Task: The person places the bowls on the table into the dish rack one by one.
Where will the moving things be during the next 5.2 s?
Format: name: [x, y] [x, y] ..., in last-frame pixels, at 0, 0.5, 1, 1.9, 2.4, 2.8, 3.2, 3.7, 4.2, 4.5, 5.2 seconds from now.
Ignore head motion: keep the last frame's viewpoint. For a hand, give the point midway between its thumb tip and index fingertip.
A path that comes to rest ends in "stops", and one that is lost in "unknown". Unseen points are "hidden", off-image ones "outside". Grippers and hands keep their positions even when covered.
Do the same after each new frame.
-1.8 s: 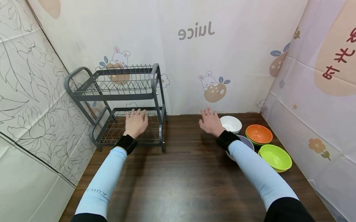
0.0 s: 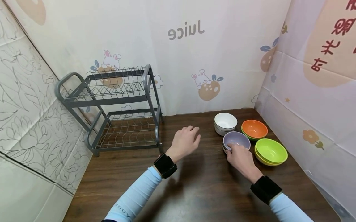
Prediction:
lavender bowl: [236, 142] [236, 142] [236, 142] [226, 130] [211, 125] [199, 122] [196, 122] [191, 124] [182, 124] [174, 124] [153, 127]
left hand: [205, 133] [208, 136] [209, 137] [208, 128] [200, 125] [196, 124] [195, 124] [193, 127] [187, 130] [179, 131] [161, 134]
right hand: [233, 151] [234, 153] [236, 150] [226, 139] [212, 134] [202, 132] [199, 133] [196, 136] [190, 137] [182, 137] [170, 136]

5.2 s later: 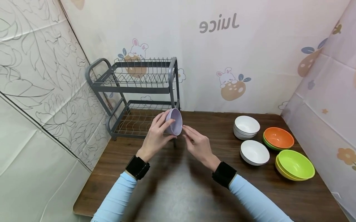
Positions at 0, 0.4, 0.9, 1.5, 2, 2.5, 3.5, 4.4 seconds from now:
lavender bowl: [174, 122] [160, 122] [144, 117] [134, 112] [129, 109] [131, 107] stops
left hand: [180, 130] [166, 129] [151, 123] [141, 116] [136, 112] [137, 111] [135, 110] [153, 111]
right hand: [188, 133] [185, 134] [181, 135] stops

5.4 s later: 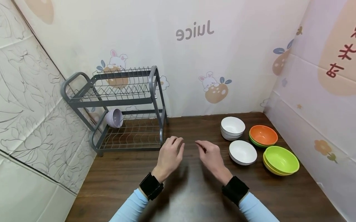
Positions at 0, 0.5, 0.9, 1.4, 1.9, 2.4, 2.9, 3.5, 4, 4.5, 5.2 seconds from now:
black and white bowl: [243, 152] [243, 152] [243, 152] [244, 152] [242, 152] [235, 147] [222, 139] [204, 131] [193, 127] [190, 126] [184, 122]
left hand: [189, 143] [207, 143] [222, 146] [227, 148] [224, 148] [218, 144] [211, 138] [199, 131] [193, 130] [192, 131] [188, 132]
right hand: [201, 145] [225, 148] [241, 159] [244, 164] [245, 162] [238, 157] [225, 148] [207, 142] [198, 138] [196, 138] [191, 137]

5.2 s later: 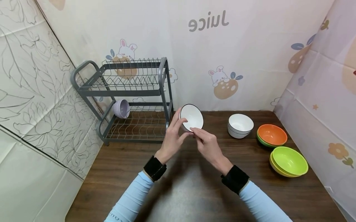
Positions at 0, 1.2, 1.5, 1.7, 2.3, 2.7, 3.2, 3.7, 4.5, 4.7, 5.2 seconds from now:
black and white bowl: [191, 118] [156, 124] [149, 123] [146, 122] [139, 119] [136, 117] [131, 110] [131, 109] [134, 108] stops
left hand: [195, 128] [163, 133] [157, 132] [153, 130] [147, 127] [144, 123] [138, 117] stops
right hand: [198, 133] [177, 128] [173, 130] [170, 131] stops

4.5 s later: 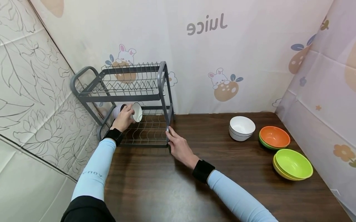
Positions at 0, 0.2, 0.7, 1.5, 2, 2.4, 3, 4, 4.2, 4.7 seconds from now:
left hand: [138, 119] [138, 118] [138, 118] [152, 123] [180, 147] [191, 149] [218, 148] [239, 151] stops

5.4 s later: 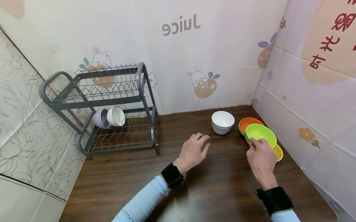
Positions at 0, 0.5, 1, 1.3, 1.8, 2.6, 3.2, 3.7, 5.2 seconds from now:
lime green bowl: [261, 136] [238, 132] [222, 130] [214, 130] [200, 130] [190, 132] [176, 130] [164, 132] [131, 125]
left hand: [215, 142] [207, 139] [202, 136] [200, 134] [198, 134] [192, 135] [183, 137] [173, 140] [141, 128]
right hand: [257, 142] [236, 139] [221, 138] [214, 139] [202, 142] [194, 145] [191, 143] [183, 142] [157, 140]

